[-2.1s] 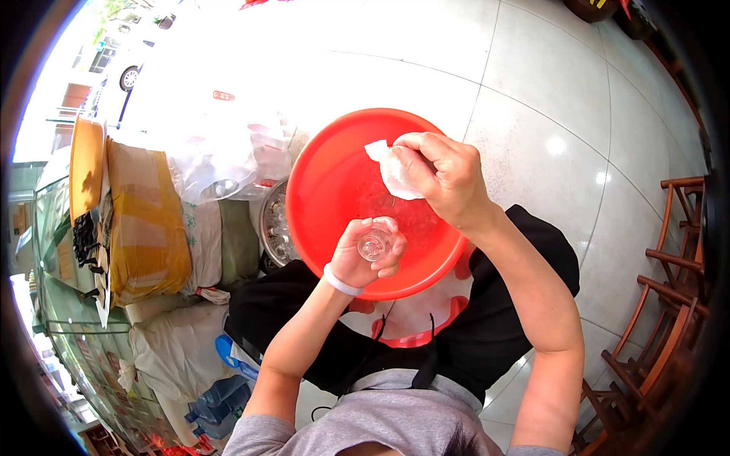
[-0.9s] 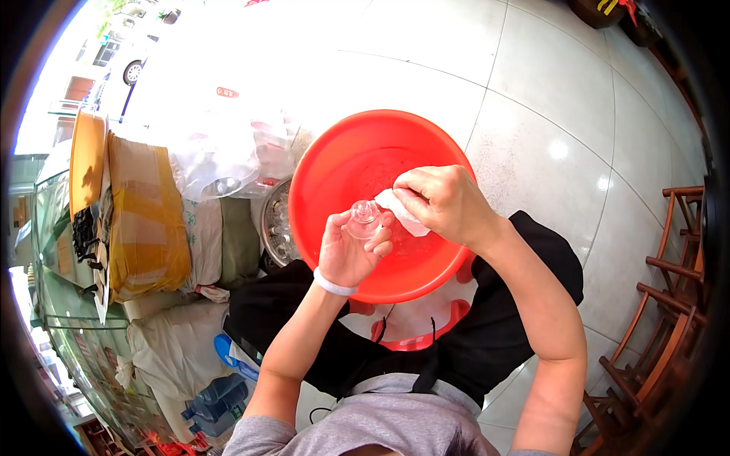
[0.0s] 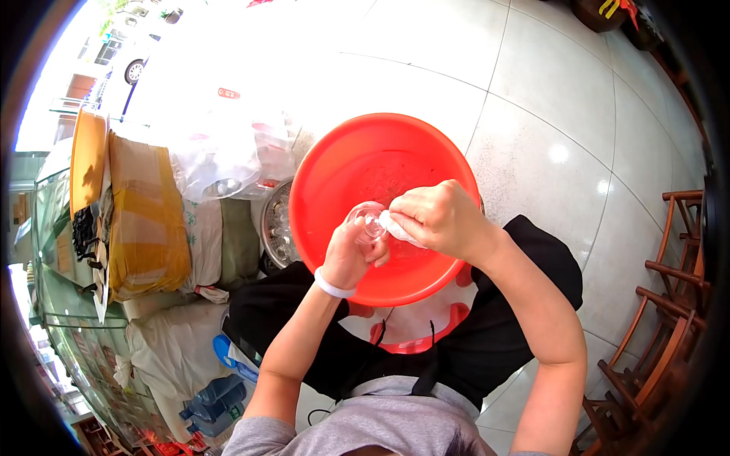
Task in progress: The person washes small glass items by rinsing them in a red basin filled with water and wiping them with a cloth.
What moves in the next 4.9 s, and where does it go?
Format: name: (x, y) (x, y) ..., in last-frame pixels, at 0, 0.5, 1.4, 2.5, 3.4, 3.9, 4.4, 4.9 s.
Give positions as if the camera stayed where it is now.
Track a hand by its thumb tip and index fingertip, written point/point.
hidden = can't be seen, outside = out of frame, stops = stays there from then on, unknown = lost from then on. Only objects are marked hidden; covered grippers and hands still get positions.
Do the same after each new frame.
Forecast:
white wiping cloth: (399, 228) (405, 238) (404, 257) (405, 259) (406, 266) (409, 248) (411, 236) (413, 259)
small clear stemmed glass: (367, 222) (362, 225) (370, 241) (364, 244) (360, 250) (364, 231) (361, 221) (369, 245)
left hand: (359, 217)/(382, 210) (361, 222)/(370, 208) (362, 209)/(389, 242) (350, 222)/(373, 233) (346, 226)/(376, 249) (348, 223)/(372, 218) (351, 225)/(363, 198) (353, 215)/(386, 248)
right hand: (395, 220)/(404, 218) (392, 223)/(394, 222) (397, 234)/(397, 230) (401, 239)/(396, 238) (398, 241)/(389, 240) (402, 218)/(393, 223) (402, 213)/(393, 221) (407, 235)/(398, 235)

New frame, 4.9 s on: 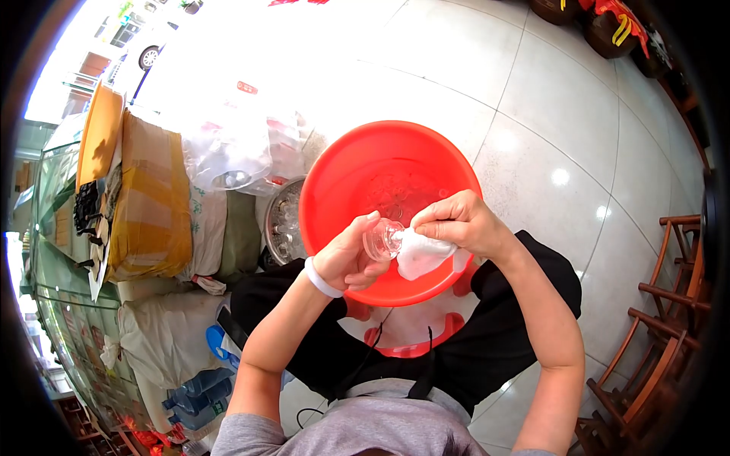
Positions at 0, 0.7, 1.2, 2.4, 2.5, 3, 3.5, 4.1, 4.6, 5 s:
white wiping cloth: (424, 253) (426, 258) (412, 249) (417, 250) (415, 253) (421, 267) (431, 254) (422, 253) (420, 260) (410, 255)
left hand: (370, 210)/(399, 243) (386, 219)/(401, 254) (367, 216)/(385, 201) (365, 217)/(390, 216) (365, 220)/(391, 219) (384, 226)/(410, 248) (377, 216)/(406, 240) (373, 214)/(392, 245) (379, 222)/(393, 250) (368, 223)/(379, 226)
right hand: (421, 230)/(412, 230) (429, 244)/(420, 242) (412, 230)/(403, 231) (413, 227)/(405, 229) (412, 229)/(404, 231) (425, 258)/(418, 256) (435, 244)/(431, 242) (427, 242)/(425, 238) (418, 251)/(415, 247) (416, 239)/(411, 237)

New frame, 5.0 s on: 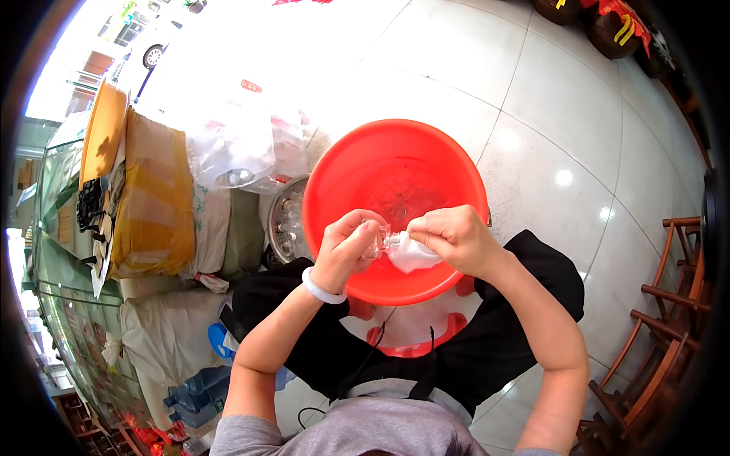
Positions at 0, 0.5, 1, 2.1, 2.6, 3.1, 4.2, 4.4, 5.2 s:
white wiping cloth: (413, 253) (415, 255) (401, 240) (413, 243) (407, 254) (409, 242) (402, 250) (399, 253) (400, 245)
small clear stemmed glass: (380, 241) (377, 239) (372, 224) (378, 232) (373, 243) (375, 233) (384, 237) (379, 242) (376, 237)
left hand: (372, 221)/(382, 224) (375, 203)/(395, 222) (362, 208)/(385, 201) (374, 209)/(370, 224) (368, 214)/(372, 234) (366, 219)/(386, 220) (372, 225)/(391, 219) (372, 226)/(387, 224) (366, 218)/(376, 233)
right hand: (419, 237)/(414, 235) (415, 236)/(405, 237) (408, 220)/(400, 221) (412, 214)/(402, 215) (408, 236)/(401, 235) (422, 229)/(413, 223) (410, 238)/(405, 231) (406, 241)/(401, 235) (410, 228)/(408, 225)

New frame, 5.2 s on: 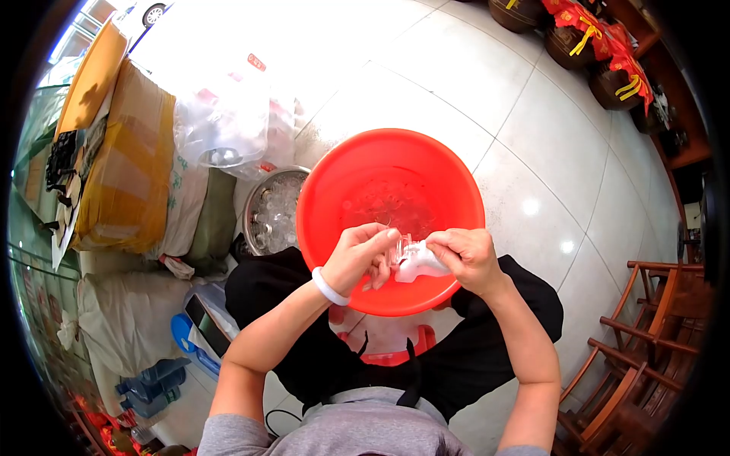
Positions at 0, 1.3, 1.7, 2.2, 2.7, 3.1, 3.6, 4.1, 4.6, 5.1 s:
white wiping cloth: (421, 261) (437, 246) (437, 247) (437, 247) (437, 247) (437, 247) (436, 249) (440, 245) (432, 263) (427, 269)
small clear stemmed glass: (398, 250) (389, 235) (389, 233) (387, 240) (388, 237) (393, 238) (383, 234) (389, 243) (400, 249) (398, 257)
left hand: (392, 230)/(396, 245) (374, 214)/(386, 243) (377, 222)/(391, 233) (395, 260)/(396, 228) (397, 257)/(397, 226) (389, 250)/(403, 219) (368, 230)/(399, 220) (386, 251)/(401, 230) (404, 264)/(409, 232) (399, 266)/(405, 231)
right hand: (433, 246)/(432, 242) (447, 223)/(440, 224) unknown

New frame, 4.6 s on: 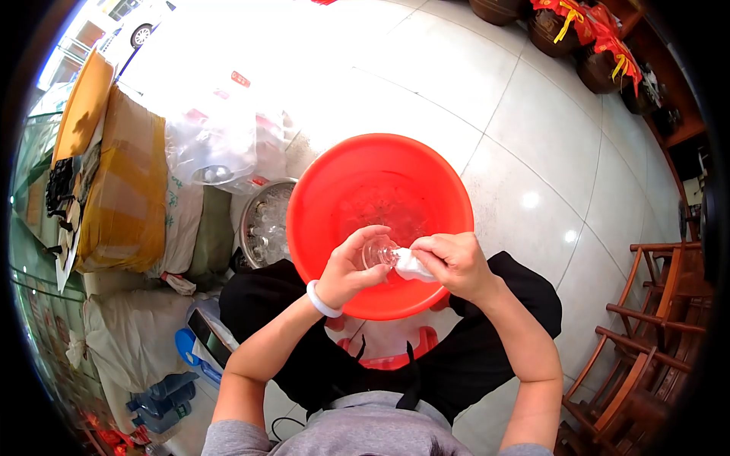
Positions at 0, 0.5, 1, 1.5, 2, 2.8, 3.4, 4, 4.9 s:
white wiping cloth: (413, 264) (410, 271) (399, 281) (408, 267) (404, 281) (406, 284) (440, 237) (469, 228) (379, 220)
small clear stemmed glass: (381, 253) (380, 261) (375, 257) (382, 245) (378, 260) (376, 269) (370, 247) (304, 206) hidden
left hand: (386, 268)/(389, 236) (383, 270)/(384, 235) (375, 254)/(382, 239) (377, 254)/(380, 222) (370, 238)/(388, 243) (370, 241)/(390, 271) (355, 233)/(376, 237) (307, 203)/(309, 194) (283, 253)/(272, 243)
right hand: (419, 253)/(418, 250) (408, 252)/(403, 254) (407, 258)/(402, 258) (416, 246)/(409, 247) (411, 262)/(405, 262) (409, 269)/(406, 266) (455, 222)/(451, 221) (486, 215)/(480, 211) (392, 208)/(390, 205)

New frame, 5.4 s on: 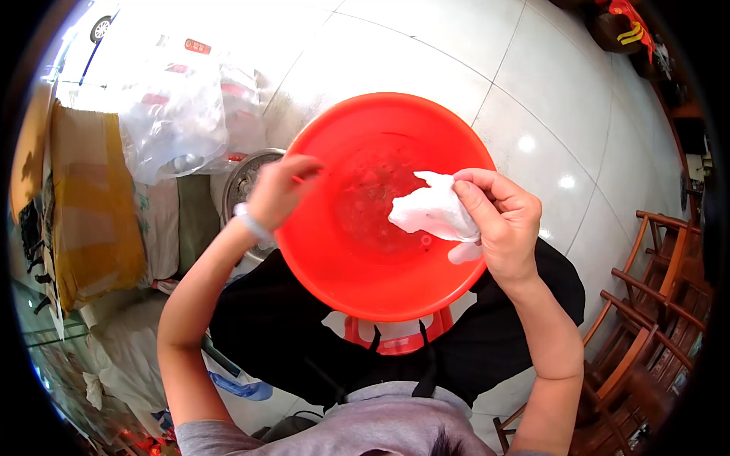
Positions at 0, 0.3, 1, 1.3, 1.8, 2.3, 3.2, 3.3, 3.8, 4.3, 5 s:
white wiping cloth: (435, 211) (472, 212) (494, 219) (495, 231) (496, 232) (458, 231) (430, 233) (431, 235) (402, 273) (383, 251) (378, 239)
small clear stemmed glass: hidden hidden hidden (405, 238) (387, 220) (400, 235) (369, 263) (368, 260) (371, 238) (365, 237) (349, 205)
left hand: (311, 183)/(317, 170) (353, 210)/(347, 204) (410, 211)/(408, 215) (418, 212)/(417, 221) (395, 230)/(391, 208) (399, 267)/(388, 237) (359, 249)/(383, 259) (350, 236)/(383, 258) (339, 223)/(387, 228) (351, 235)/(391, 223) (218, 230)/(227, 218)
right hand: (464, 185)/(453, 183) (504, 190)/(489, 187) (516, 197)/(502, 191) (523, 208)/(506, 204) (528, 210)/(511, 202) (490, 208)/(477, 199) (458, 205)/(445, 202) (458, 206)/(445, 203) (405, 254)/(402, 251) (389, 233)/(386, 220) (346, 179)/(339, 197)

